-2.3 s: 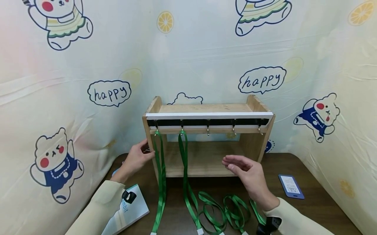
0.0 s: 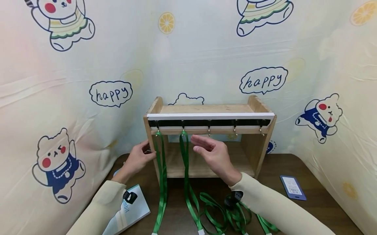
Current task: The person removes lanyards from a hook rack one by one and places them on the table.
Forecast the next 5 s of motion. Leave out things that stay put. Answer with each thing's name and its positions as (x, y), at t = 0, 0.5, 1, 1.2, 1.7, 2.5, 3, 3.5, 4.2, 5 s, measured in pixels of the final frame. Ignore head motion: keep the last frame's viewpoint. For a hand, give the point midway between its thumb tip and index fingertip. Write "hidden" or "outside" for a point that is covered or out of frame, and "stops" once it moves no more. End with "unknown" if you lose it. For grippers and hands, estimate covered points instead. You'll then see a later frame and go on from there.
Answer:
green lanyard: (187, 183) (187, 183) (185, 183) (185, 183) (185, 183) (188, 183) (187, 192) (185, 202) (188, 213) (189, 217)
right hand: (187, 143) (178, 141) (172, 141) (171, 140) (171, 139) (172, 140) (170, 151) (172, 171) (179, 192) (179, 197)

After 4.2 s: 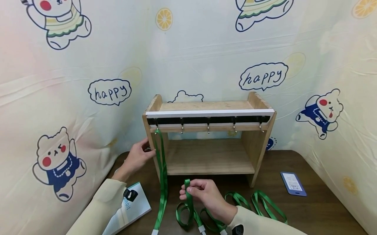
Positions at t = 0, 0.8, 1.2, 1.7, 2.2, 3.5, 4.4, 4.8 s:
green lanyard: (188, 210) (189, 214) (188, 215) (188, 214) (187, 214) (186, 218) stops
right hand: (178, 190) (179, 194) (178, 194) (180, 194) (180, 194) (184, 184) (191, 151) (180, 144)

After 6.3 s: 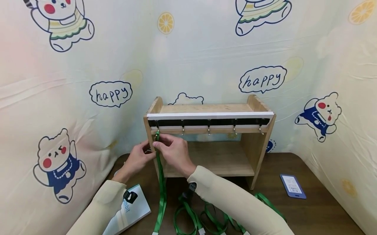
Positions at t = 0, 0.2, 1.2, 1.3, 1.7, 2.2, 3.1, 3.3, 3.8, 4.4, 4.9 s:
green lanyard: (162, 181) (161, 182) (159, 184) (159, 186) (161, 192) (160, 199) (159, 212) (161, 214) stops
right hand: (148, 139) (146, 141) (145, 143) (145, 145) (145, 156) (143, 174) (144, 199) (147, 201) (153, 199) (152, 194) (154, 194)

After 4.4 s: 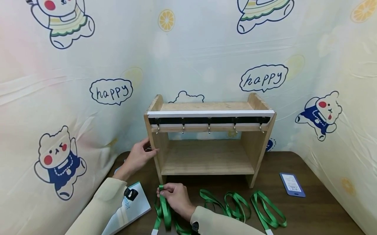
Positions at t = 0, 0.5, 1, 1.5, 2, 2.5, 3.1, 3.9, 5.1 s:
right hand: (152, 192) (154, 191) (155, 192) (156, 190) (155, 187) (153, 189) (157, 188) (174, 180) (210, 166)

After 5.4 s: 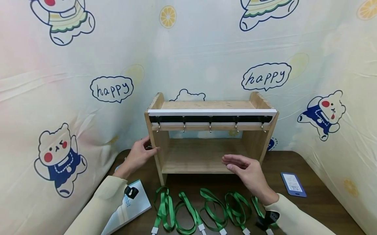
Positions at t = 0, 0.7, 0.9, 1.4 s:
right hand: (220, 162) (244, 153) (253, 149) (271, 144)

